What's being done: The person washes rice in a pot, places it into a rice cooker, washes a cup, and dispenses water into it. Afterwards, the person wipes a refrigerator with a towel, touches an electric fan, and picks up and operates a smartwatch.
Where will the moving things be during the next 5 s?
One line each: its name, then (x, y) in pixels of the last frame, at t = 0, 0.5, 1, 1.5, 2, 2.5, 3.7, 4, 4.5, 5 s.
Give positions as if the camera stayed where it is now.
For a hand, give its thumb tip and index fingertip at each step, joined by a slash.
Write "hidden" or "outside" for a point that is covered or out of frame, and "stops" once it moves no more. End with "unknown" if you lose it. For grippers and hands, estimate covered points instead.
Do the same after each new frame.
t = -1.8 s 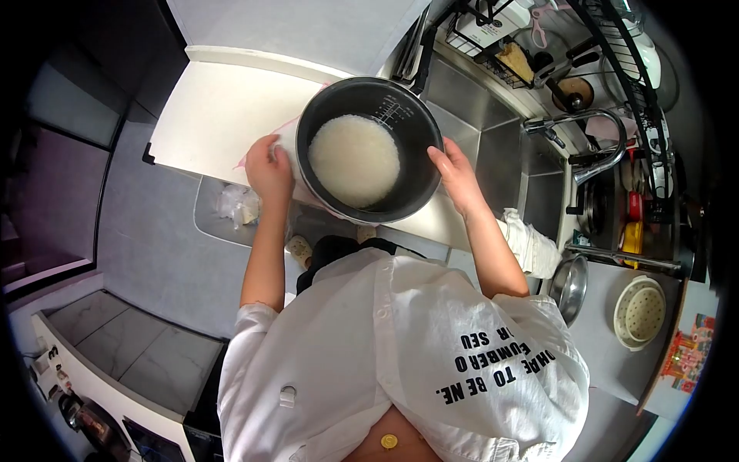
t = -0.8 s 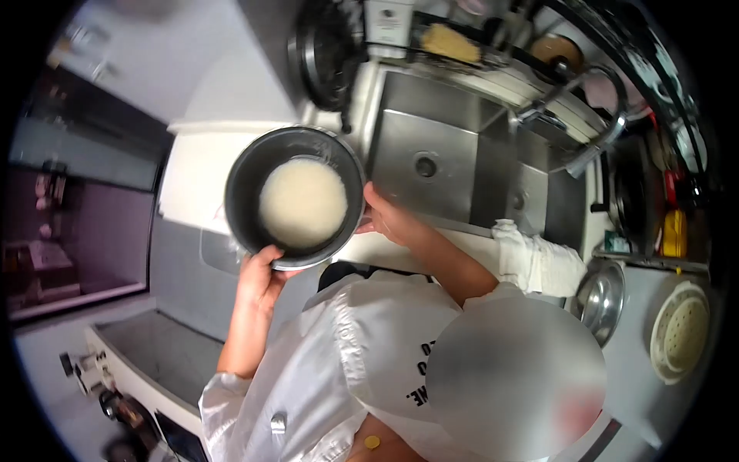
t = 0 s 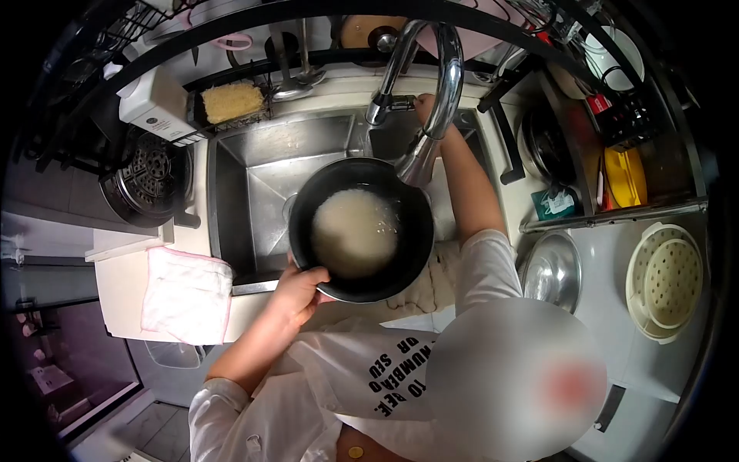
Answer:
dark inner pot with rice: (361, 230) (389, 223) (363, 233) (243, 277) (162, 324) (157, 331) (164, 324) (164, 324) (165, 323) (173, 317)
white wiping cloth: (420, 293) (420, 293) (420, 293) (420, 293) (420, 293) (420, 293) (420, 293) (355, 285) (219, 341) (211, 356)
chrome gooseneck faucet: (445, 69) (436, 67) (380, 40) stops
left hand: (327, 274)/(323, 253) (356, 267)/(347, 235) (331, 280)/(328, 254) (225, 331)/(219, 298) (162, 365)/(161, 342) (159, 370)/(153, 347) (157, 372)/(158, 363) (139, 360)/(140, 352) (138, 346)/(125, 327) (139, 347)/(127, 327)
right hand: (410, 97)/(413, 98) (412, 101)/(411, 103) (422, 124)/(418, 117) (297, 234)/(284, 241) (167, 301)/(179, 293) (153, 305)/(167, 295) (354, 298)/(384, 281) (329, 309)/(339, 304) (200, 321)/(195, 303) (154, 246)/(147, 254)

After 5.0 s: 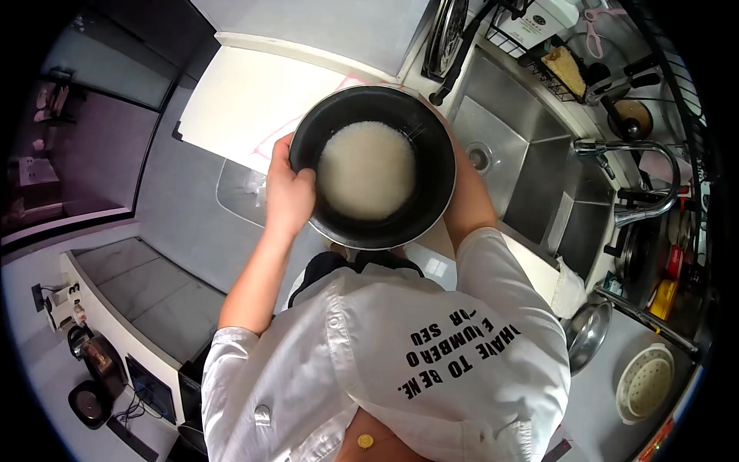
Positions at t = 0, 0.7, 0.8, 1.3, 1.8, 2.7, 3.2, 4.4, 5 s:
dark inner pot with rice: (372, 167) (372, 170) (373, 172) (368, 169) (368, 169) (366, 165) (365, 157) (464, 200) (367, 160)
white wiping cloth: (405, 242) (367, 257) (342, 260) (305, 262) (280, 255) (287, 121) hidden (478, 232) (467, 163)
left hand: (305, 172)/(302, 134) (312, 176)/(308, 139) (312, 175)/(307, 140) (270, 214)/(271, 192) (310, 257)/(290, 240) (320, 111)/(331, 87) (363, 97)/(381, 89) (458, 252)/(487, 225) (321, 170)/(298, 128)
right hand: (413, 84)/(390, 82) (431, 225)/(405, 200) (408, 230)/(380, 208) (307, 242)/(294, 235) (354, 325)/(344, 311) (425, 200)/(442, 163) (417, 204)/(441, 175) (462, 232)/(466, 223) (449, 140)/(432, 118)

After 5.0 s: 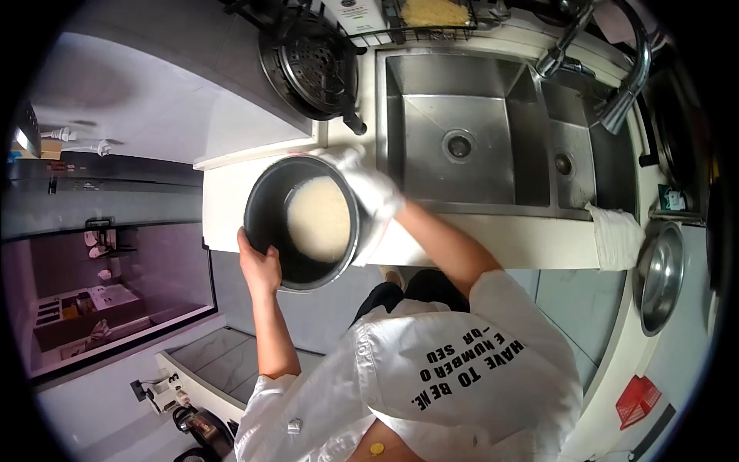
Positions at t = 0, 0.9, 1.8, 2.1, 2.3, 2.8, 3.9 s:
white wiping cloth: (367, 185) (379, 204) (604, 236) (607, 241) stops
left hand: (269, 248)/(243, 227) (264, 245)/(245, 226) (312, 294)/(290, 291) (246, 284)/(248, 270) (238, 249)/(244, 237) (284, 287)/(279, 281) (238, 220)/(246, 215)
right hand: (326, 182)/(317, 168) (356, 193)/(361, 177) (610, 239)/(617, 227) (538, 203)/(541, 187) (370, 230)/(374, 198) (287, 171)/(288, 158) (338, 218)/(346, 207)

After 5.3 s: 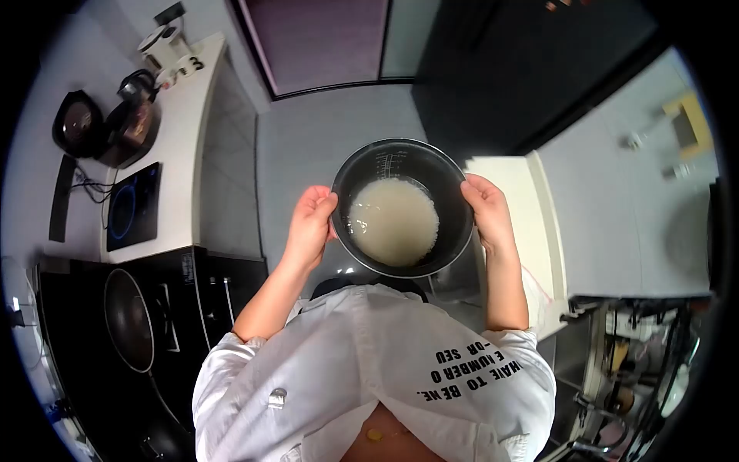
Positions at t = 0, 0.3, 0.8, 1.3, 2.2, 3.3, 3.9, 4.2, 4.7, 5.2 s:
dark inner pot with rice: (403, 208) (309, 129) (170, 69) (103, 96) (115, 127) hidden hidden hidden hidden hidden
black rice cooker with hinged lid: (125, 132) (125, 132) (125, 132) (125, 132) (125, 132) (115, 114) (119, 125) stops
left hand: (332, 192)/(333, 199) (248, 129)/(248, 132) (141, 98)/(141, 98) (86, 114)/(84, 118) (106, 137)/(103, 146) (92, 117)/(87, 128) (112, 123)/(105, 137) stops
right hand: (464, 183)/(458, 178) (353, 89)/(352, 89) (183, 33)/(183, 38) (107, 73)/(108, 75) (116, 104)/(114, 106) (111, 72)/(107, 84) (127, 90)/(124, 86) (132, 85)/(131, 81) (167, 80)/(169, 76) (164, 83)/(166, 84)

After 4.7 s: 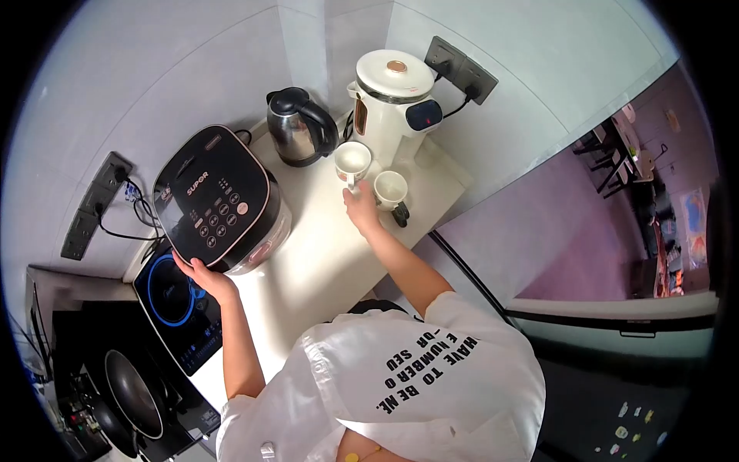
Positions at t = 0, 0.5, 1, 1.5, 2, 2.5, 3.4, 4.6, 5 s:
clear drinking glass: (426, 155) (426, 155) (426, 155) (426, 155) (426, 155) (433, 166) (285, 398) outside outside
left hand: (191, 259)/(176, 249) (191, 260)/(174, 251) (194, 260)/(173, 253) (193, 262)/(175, 253) (195, 260)/(179, 250) (194, 259)/(180, 251) (323, 404)/(270, 397) outside outside
right hand: (345, 191)/(355, 181) (339, 182)/(342, 183) (377, 235)/(382, 231) (399, 208)/(405, 207) (402, 192)/(411, 187) (429, 183)/(438, 181) (305, 421)/(298, 394) outside unknown

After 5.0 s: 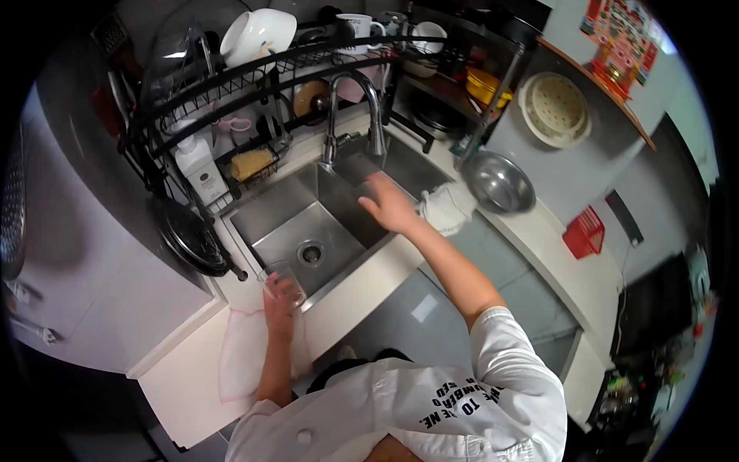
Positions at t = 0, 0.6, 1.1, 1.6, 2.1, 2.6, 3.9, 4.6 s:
clear drinking glass: (283, 284) (333, 191) (337, 207) (335, 207) (331, 210) (340, 215) (347, 207) (337, 218)
left hand: (284, 293)/(276, 275) (339, 189)/(326, 193) (330, 199)/(330, 210) (317, 206)/(317, 211) (312, 212)/(322, 217) (326, 201)/(334, 208) (332, 205)/(341, 212) (330, 249)/(312, 254)
right hand: (364, 200)/(369, 179) (344, 144)/(343, 132) (324, 191)/(334, 200) (334, 198)/(335, 206) (333, 204)/(332, 206) (317, 197)/(319, 207) (358, 221)/(340, 193) (337, 225)/(319, 210)

